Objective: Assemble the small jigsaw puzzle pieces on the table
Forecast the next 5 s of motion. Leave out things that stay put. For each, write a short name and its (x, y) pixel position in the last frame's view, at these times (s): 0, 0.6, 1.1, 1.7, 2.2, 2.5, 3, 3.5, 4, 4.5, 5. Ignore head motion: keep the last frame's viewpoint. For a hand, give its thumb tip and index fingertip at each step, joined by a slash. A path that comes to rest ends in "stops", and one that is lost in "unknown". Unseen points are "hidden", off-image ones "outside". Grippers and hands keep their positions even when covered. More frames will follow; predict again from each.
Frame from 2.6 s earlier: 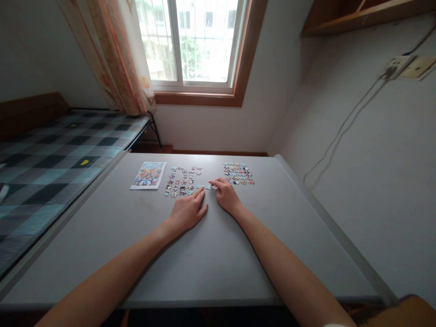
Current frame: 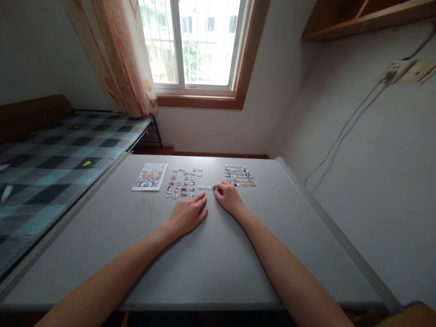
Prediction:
left hand: (206, 210)/(209, 200) (206, 210)/(209, 200) (206, 210)/(209, 199) (206, 210)/(209, 200) (206, 210)/(210, 200) (206, 209)/(210, 200) (206, 210)/(209, 200) (206, 210)/(210, 199) (206, 210)/(209, 200) (206, 210)/(209, 200) (190, 187)/(192, 182)

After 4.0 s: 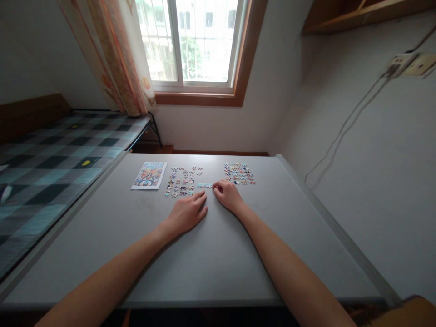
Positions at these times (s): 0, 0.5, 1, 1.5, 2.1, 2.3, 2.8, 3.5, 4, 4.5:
blue-green jigsaw piece: (174, 169) (174, 169) (174, 169) (174, 169) (175, 168) (175, 168) (175, 168) (174, 165) (209, 176) (218, 177)
left hand: (206, 208)/(209, 198) (206, 208)/(208, 198) (190, 185)/(191, 180) (165, 168)/(166, 167) (172, 168)/(170, 167) (173, 168)/(172, 167) (172, 168)/(171, 167) (174, 167)/(170, 167) (206, 180)/(204, 179) (206, 193)/(206, 197)
right hand: (217, 189)/(212, 190) (216, 189)/(212, 190) (216, 189)/(212, 190) (215, 189)/(211, 190) (215, 189)/(211, 190) (215, 189)/(211, 190) (215, 189)/(211, 190) (215, 189)/(211, 190) (213, 181)/(211, 178) (220, 177)/(219, 177)

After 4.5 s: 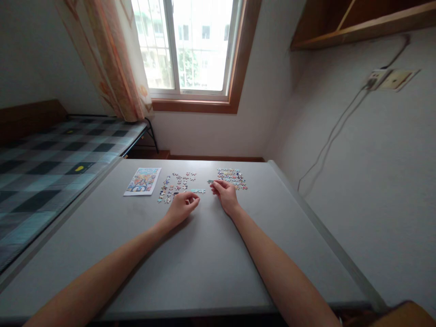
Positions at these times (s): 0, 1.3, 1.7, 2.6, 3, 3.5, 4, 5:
blue-green jigsaw piece: (210, 183) (208, 182) (207, 183) (193, 189) (152, 169) (145, 174) (163, 175) (196, 189)
left hand: (199, 199)/(199, 203) (203, 215)/(194, 222) (204, 213)/(198, 219) (192, 190)/(191, 191) (152, 171)/(149, 172) (146, 176)/(140, 177) (164, 177)/(159, 178) (152, 180)/(144, 173)
right hand: (213, 183)/(212, 183) (212, 184)/(212, 185) (211, 184)/(211, 186) (201, 192)/(199, 195) stops

